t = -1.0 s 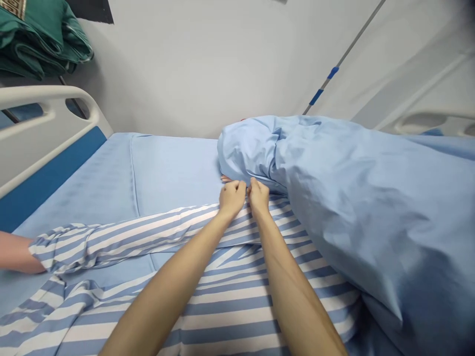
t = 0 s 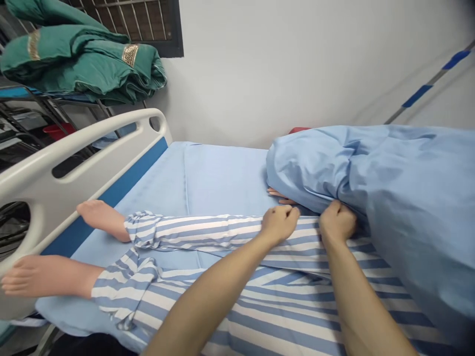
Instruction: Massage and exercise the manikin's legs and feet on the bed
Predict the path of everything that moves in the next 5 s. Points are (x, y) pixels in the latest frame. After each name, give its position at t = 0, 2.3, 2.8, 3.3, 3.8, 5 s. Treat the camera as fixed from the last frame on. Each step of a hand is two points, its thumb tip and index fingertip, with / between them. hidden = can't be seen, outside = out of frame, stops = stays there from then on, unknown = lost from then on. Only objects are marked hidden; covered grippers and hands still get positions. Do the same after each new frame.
blue and white striped pajama trousers: (263, 311) (209, 331) (197, 344) (212, 335) stops
right hand: (336, 204)/(330, 207) (85, 281)/(88, 284) (44, 283)/(54, 281) (102, 279)/(113, 293) (103, 277)/(114, 296) (122, 272)/(123, 288)

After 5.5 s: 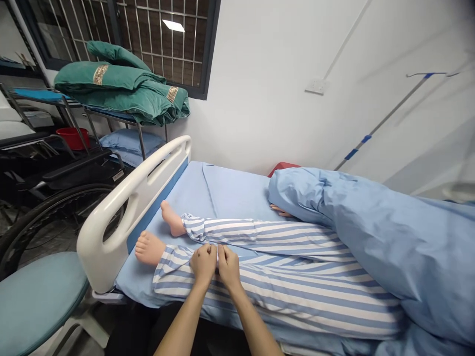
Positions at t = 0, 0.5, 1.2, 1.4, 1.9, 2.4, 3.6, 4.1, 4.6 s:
left hand: (211, 246)/(213, 257) (222, 247)/(223, 258) (242, 249)/(240, 263) (250, 249)/(250, 264) (259, 251)/(258, 267) (270, 258)/(272, 273) (318, 271)/(321, 289) (332, 277)/(336, 293) (349, 279)/(351, 298)
right hand: (219, 246)/(220, 259) (229, 247)/(229, 261) (248, 251)/(247, 263) (255, 250)/(251, 261) (267, 252)/(266, 266) (279, 260)/(278, 272) (330, 272)/(327, 286) (345, 277)/(342, 291) (353, 283)/(350, 297)

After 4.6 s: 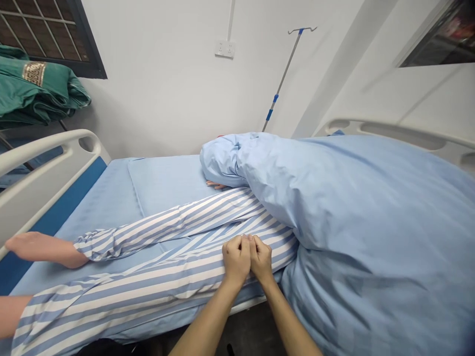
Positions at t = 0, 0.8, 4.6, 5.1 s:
left hand: (244, 236)/(247, 254) (257, 236)/(261, 250) unknown
right hand: (249, 238)/(250, 251) (265, 227)/(269, 240) (222, 245)/(230, 259) (80, 316)/(97, 330)

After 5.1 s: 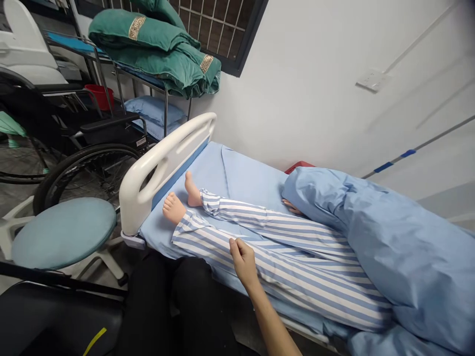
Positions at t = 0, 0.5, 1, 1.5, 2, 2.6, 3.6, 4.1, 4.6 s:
right hand: (232, 241)/(237, 255) (223, 237)/(226, 250) (215, 220)/(215, 233) (216, 213)/(210, 223) (225, 215)/(219, 223) (243, 218)/(237, 227) (258, 229)/(253, 239) stops

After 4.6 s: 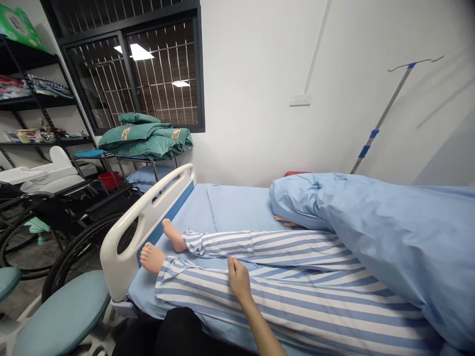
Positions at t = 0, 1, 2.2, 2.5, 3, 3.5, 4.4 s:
left hand: (154, 246)/(154, 246) (198, 257)/(201, 266) (248, 265)/(252, 271) (262, 265)/(268, 273) (278, 270)/(284, 277) (296, 271)/(302, 277) (320, 284)/(326, 293)
right hand: (229, 257)/(230, 271) (231, 257)/(233, 271) (258, 264)/(259, 277) (275, 259)/(274, 275) (295, 268)/(294, 282) (312, 272)/(310, 287) (334, 275)/(338, 293)

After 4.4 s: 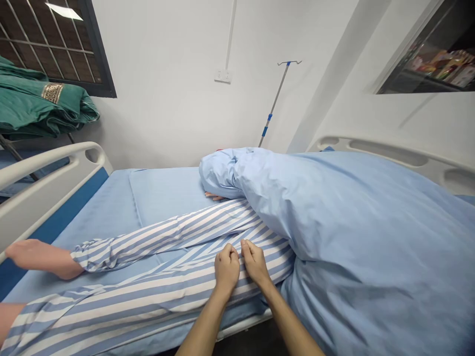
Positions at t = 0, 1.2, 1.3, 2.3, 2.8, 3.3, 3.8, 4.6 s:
left hand: (233, 254)/(237, 260) (256, 248)/(264, 251) (256, 252)/(264, 255) (83, 289)/(88, 291) (77, 298)/(82, 298) (82, 297)/(87, 300) (82, 301)/(91, 296) (66, 287)/(78, 293)
right hand: (242, 242)/(245, 256) (272, 233)/(273, 247) (273, 233)/(274, 247) unknown

